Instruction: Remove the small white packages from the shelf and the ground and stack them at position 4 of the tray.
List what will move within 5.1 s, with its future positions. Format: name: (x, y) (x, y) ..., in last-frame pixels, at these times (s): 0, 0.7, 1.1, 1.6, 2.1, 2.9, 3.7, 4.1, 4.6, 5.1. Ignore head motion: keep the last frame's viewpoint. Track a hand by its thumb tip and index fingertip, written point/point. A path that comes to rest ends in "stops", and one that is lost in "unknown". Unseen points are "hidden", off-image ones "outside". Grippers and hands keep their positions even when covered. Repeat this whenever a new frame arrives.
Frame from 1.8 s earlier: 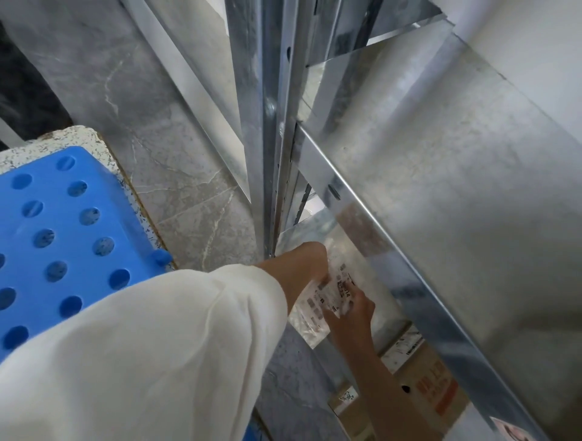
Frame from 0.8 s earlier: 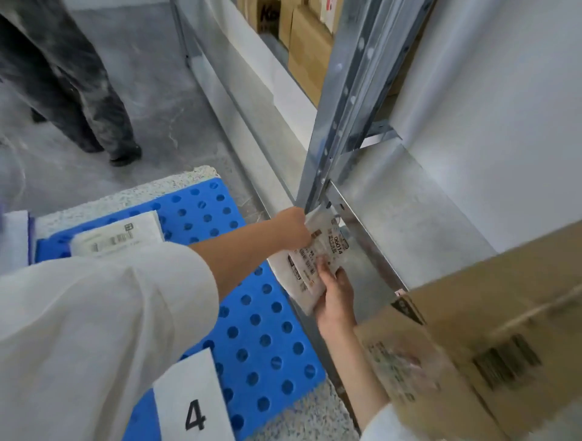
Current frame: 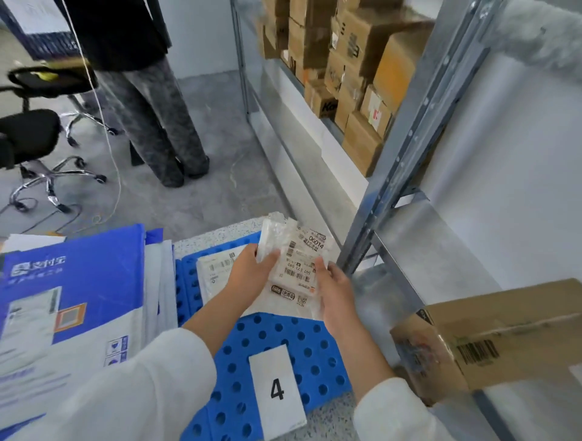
white labeled packets marked 05014: (295, 269) (233, 278) (232, 281) (233, 283) (233, 283) (233, 283) hidden hidden hidden hidden
left hand: (277, 245)/(272, 255) (205, 303)/(199, 278) (207, 277)/(197, 256) (199, 312)/(193, 263) unknown
right hand: (315, 260)/(308, 262) (239, 283)/(252, 247) (238, 270)/(241, 253) (248, 311)/(263, 268) unknown

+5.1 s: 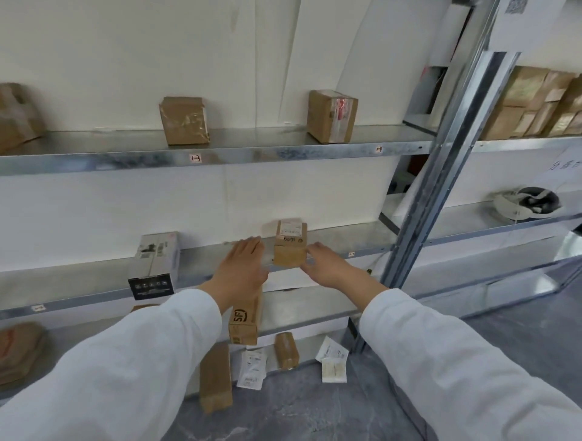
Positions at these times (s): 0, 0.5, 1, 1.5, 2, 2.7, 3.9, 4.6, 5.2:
white packets with orange logo, marked 05010: (252, 369) (252, 369) (252, 369) (252, 369) (257, 366) (257, 369) (264, 384) (176, 426) outside
left hand: (264, 267)/(262, 239) (272, 279)/(268, 260) (273, 331)/(267, 328) (257, 368)/(253, 362) (253, 366)/(245, 362) (246, 373)/(246, 374) (251, 379)/(249, 378) (164, 439)/(157, 439) outside
right hand: (298, 262)/(301, 254) (295, 276)/(298, 267) (294, 324)/(294, 317) (278, 364)/(280, 359) (264, 366)/(266, 362) (263, 363)/(268, 360) (268, 379)/(272, 374) (192, 407)/(194, 397) outside

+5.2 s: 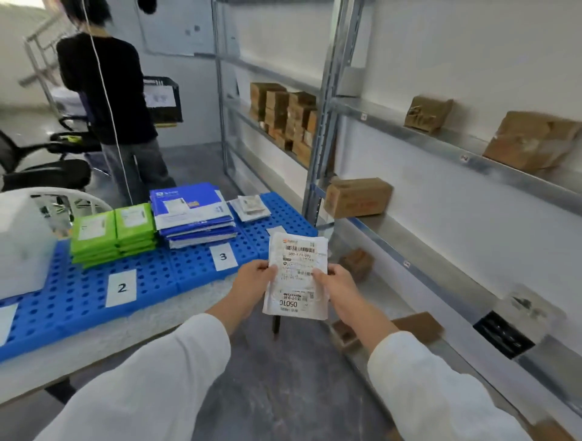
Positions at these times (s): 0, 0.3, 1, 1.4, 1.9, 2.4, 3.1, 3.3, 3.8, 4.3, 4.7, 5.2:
white packets with orange logo, marked 05010: (297, 275) (276, 249) (282, 195) (273, 187) (254, 189) (252, 197) (251, 199) (251, 199) (251, 199) (251, 199) hidden hidden
left hand: (274, 265)/(278, 266) (254, 243)/(258, 247) (267, 192)/(268, 196) (260, 184)/(262, 186) (242, 185)/(242, 187) (239, 189)/(237, 190) (258, 146)/(252, 138) (279, 151)/(274, 140) (327, 149)/(328, 137) (379, 199)/(391, 185) (488, 276)/(509, 258) outside
right hand: (315, 271)/(317, 269) (292, 240)/(293, 239) (292, 192)/(290, 190) (282, 185)/(281, 183) (262, 184)/(262, 185) (257, 191)/(259, 190) (274, 154)/(275, 144) (288, 160)/(290, 148) (343, 157)/(349, 146) (394, 229)/(414, 219) (529, 336)/(567, 328) unknown

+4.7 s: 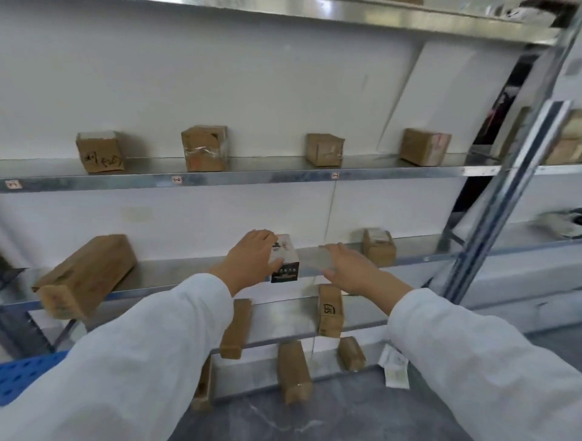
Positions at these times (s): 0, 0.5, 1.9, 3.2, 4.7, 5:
white packets with yellowed label: (395, 367) (395, 367) (395, 367) (395, 367) (468, 333) (503, 296)
left hand: (283, 255)/(278, 234) (477, 285)/(460, 262) (464, 272)/(456, 264) (401, 362)/(400, 357) (461, 326)/(453, 322) (493, 286)/(485, 282)
right hand: (321, 267)/(324, 248) (513, 297)/(512, 273) (492, 274)/(494, 268) (423, 369)/(426, 367) (473, 330)/(473, 331) (509, 293)/(505, 291)

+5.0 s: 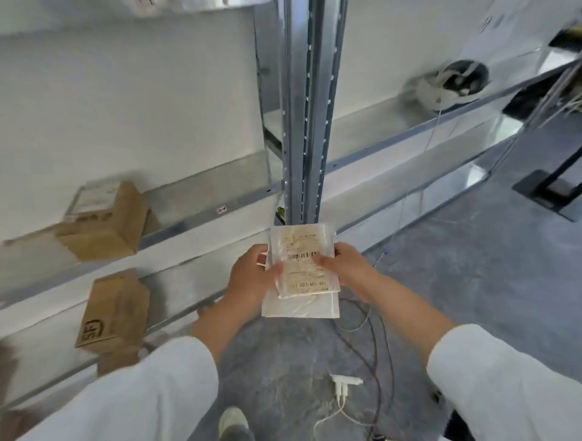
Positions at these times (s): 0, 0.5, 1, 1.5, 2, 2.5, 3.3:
white packets with yellowed label: (301, 270) outside hidden hidden hidden hidden hidden
left hand: (283, 259)/(276, 250) outside unknown
right hand: (312, 260)/(311, 255) outside/(6, 390) unknown

